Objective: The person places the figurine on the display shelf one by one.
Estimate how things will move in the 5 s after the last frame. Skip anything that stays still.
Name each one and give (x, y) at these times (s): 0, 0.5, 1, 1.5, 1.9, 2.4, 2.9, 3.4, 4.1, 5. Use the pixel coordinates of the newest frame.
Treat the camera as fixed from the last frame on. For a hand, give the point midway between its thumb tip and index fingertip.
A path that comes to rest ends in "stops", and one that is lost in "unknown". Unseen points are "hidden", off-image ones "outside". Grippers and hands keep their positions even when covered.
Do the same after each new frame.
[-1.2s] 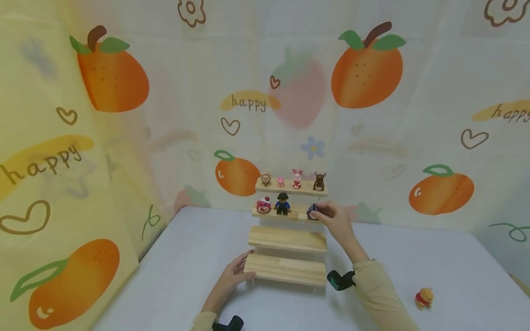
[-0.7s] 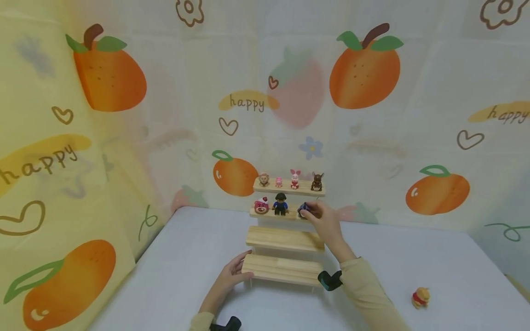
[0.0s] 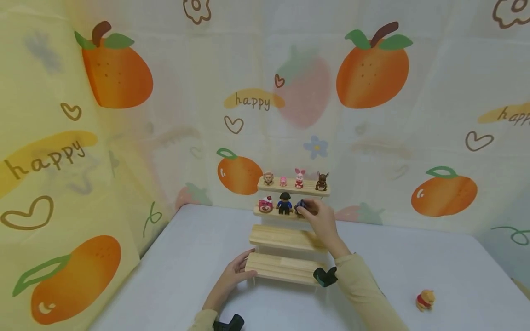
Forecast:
right hand: (295, 203) (314, 205) (354, 210) (386, 224) (402, 235) (412, 249) (421, 266) (416, 277) (417, 289) (417, 290)

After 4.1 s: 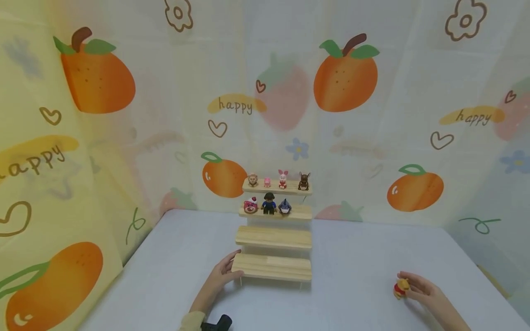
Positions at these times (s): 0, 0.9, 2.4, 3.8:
Winnie the Pooh figurine: (401, 289) (401, 288) (359, 237) (305, 209)
right hand: (394, 279) (394, 280) (353, 232) (300, 204)

